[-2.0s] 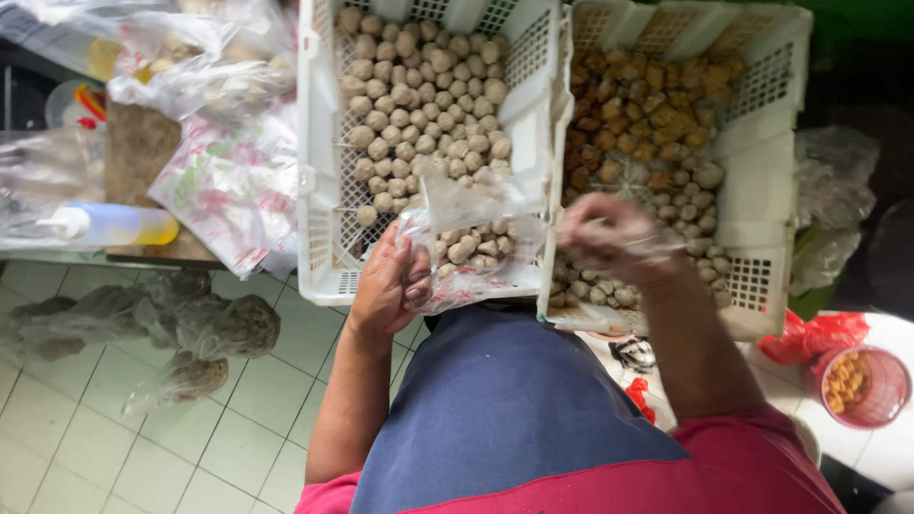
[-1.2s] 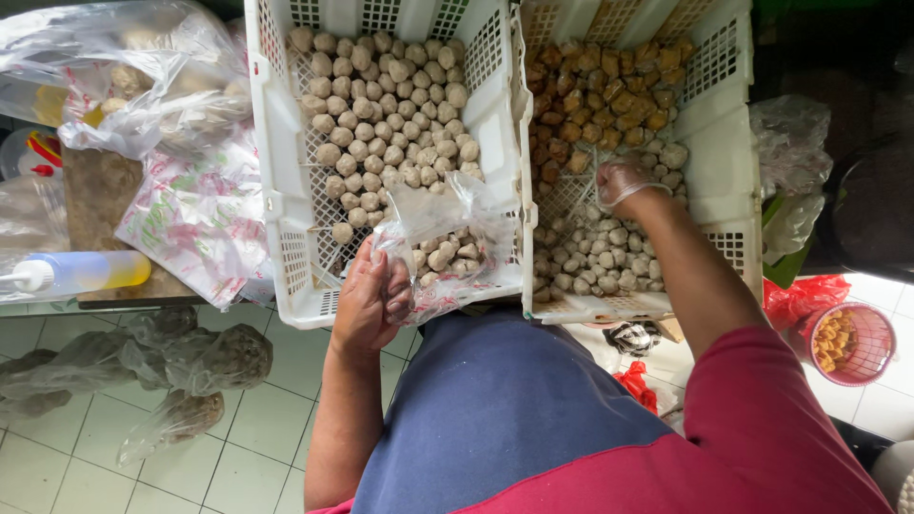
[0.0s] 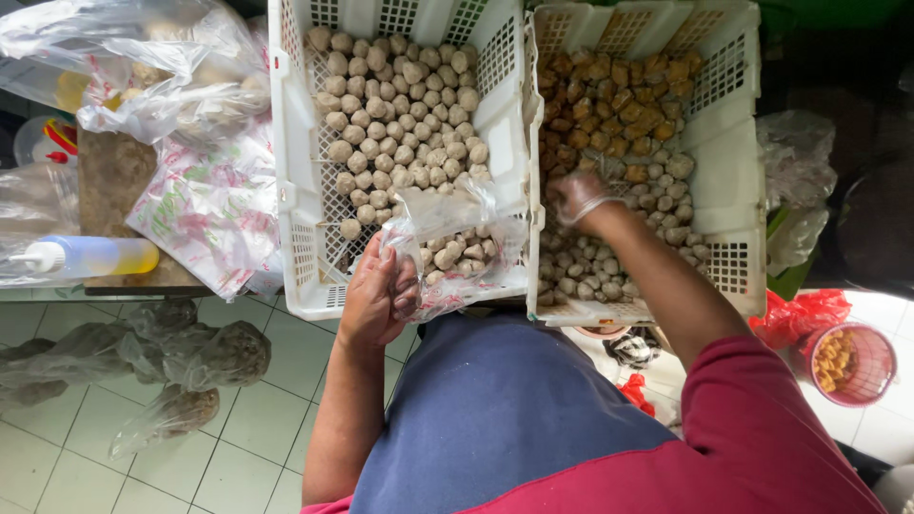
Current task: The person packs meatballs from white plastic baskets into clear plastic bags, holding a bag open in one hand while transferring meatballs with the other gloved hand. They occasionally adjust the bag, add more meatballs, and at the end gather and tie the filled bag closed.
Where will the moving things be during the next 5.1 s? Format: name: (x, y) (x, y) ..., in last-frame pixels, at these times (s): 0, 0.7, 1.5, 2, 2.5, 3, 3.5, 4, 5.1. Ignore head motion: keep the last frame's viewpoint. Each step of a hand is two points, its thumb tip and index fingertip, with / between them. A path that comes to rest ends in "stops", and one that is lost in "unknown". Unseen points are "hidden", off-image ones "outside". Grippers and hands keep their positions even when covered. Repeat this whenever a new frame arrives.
right hand: (555, 196)/(547, 181) (563, 215)/(560, 212) (555, 246)/(537, 236) (508, 242)/(494, 239) (544, 218)/(546, 207) (550, 213)/(547, 207) (515, 229)/(502, 222) (624, 216)/(610, 203) (627, 235)/(611, 232)

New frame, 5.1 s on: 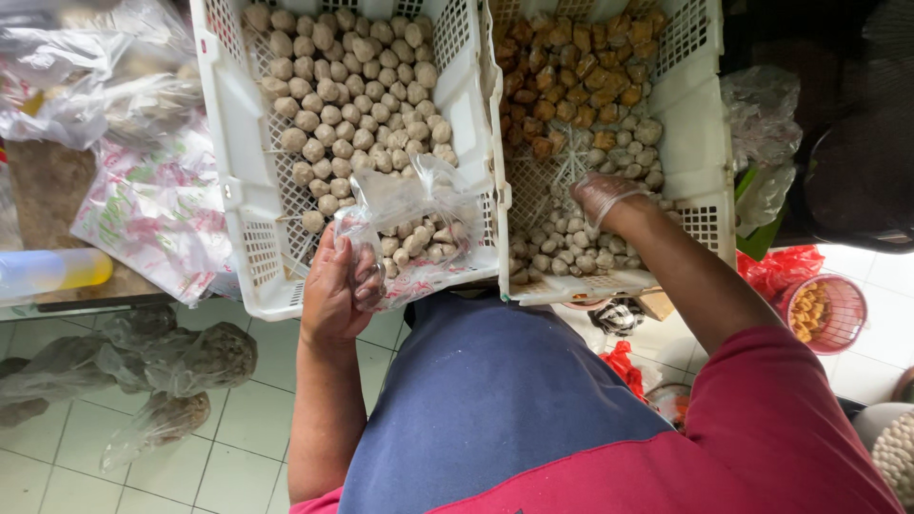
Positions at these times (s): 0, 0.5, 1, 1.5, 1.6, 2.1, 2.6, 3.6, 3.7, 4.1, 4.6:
right hand: (600, 205)/(585, 203) (422, 269)/(405, 231) (574, 196)/(550, 191) (422, 264)/(406, 239) (424, 260)/(399, 234) (594, 206)/(584, 199) (517, 221)/(513, 221) (600, 178)/(583, 165) (599, 175)/(589, 164) (430, 260)/(418, 235) (577, 198)/(566, 189)

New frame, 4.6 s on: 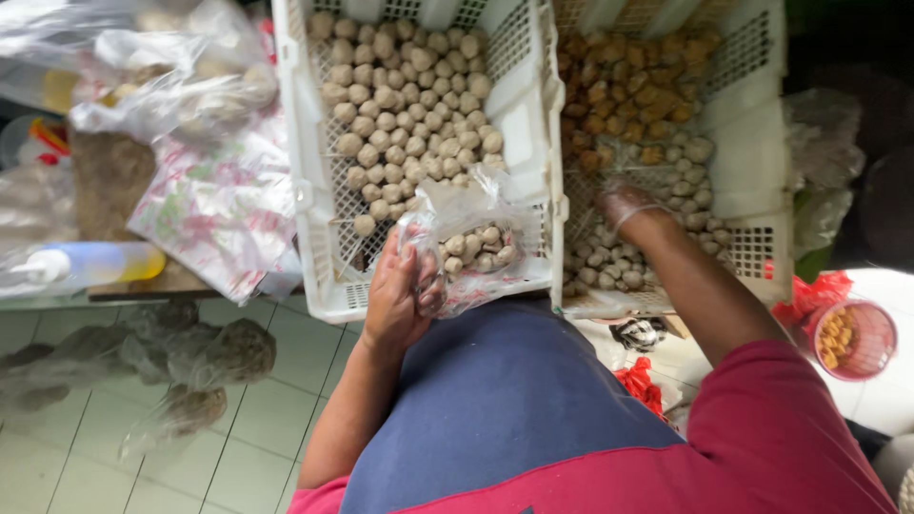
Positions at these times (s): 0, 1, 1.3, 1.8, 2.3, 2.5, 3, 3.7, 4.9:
clear plastic bag of meatballs: (474, 243) (462, 246) (467, 242) (465, 240) (469, 247) (467, 248) (456, 242) (475, 229) (405, 203)
left hand: (409, 245)/(419, 233) (388, 254)/(397, 237) (399, 246)/(408, 232) (414, 234)/(424, 222) (401, 251)/(412, 235) (397, 255)/(407, 237) (408, 253)/(393, 215) (461, 281)/(458, 270) (295, 94)/(325, 112)
right hand: (617, 212)/(605, 202) (653, 197)/(646, 192) (667, 195)/(660, 188) (642, 175)/(641, 175) (537, 226)/(525, 209) (640, 187)/(639, 181) (566, 206)/(558, 203) (530, 211)/(533, 200) (542, 267)/(536, 252)

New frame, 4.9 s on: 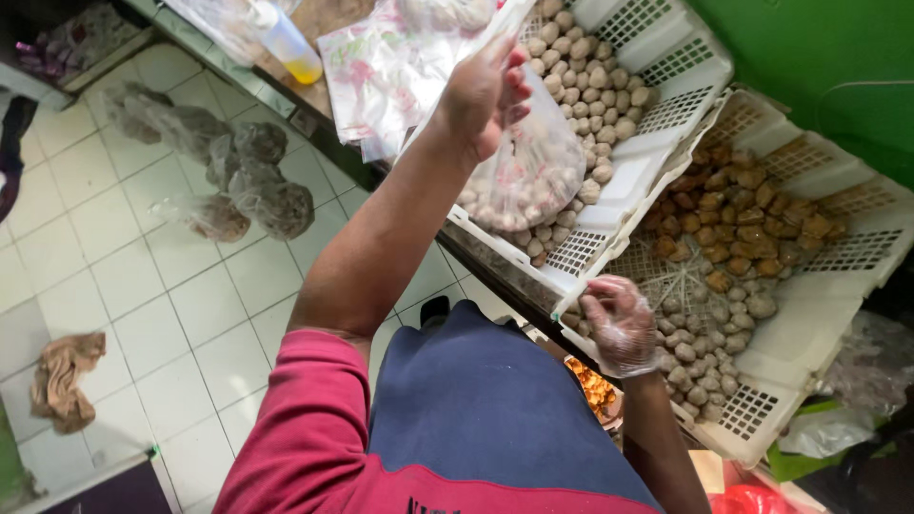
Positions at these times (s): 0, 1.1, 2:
clear plastic bag of meatballs: (523, 168) (459, 291) (646, 264)
left hand: (517, 36)/(525, 63) (503, 385)/(572, 373) (683, 76)/(693, 125)
right hand: (579, 302)/(584, 287) (634, 371)/(659, 369) (510, 473)/(513, 465)

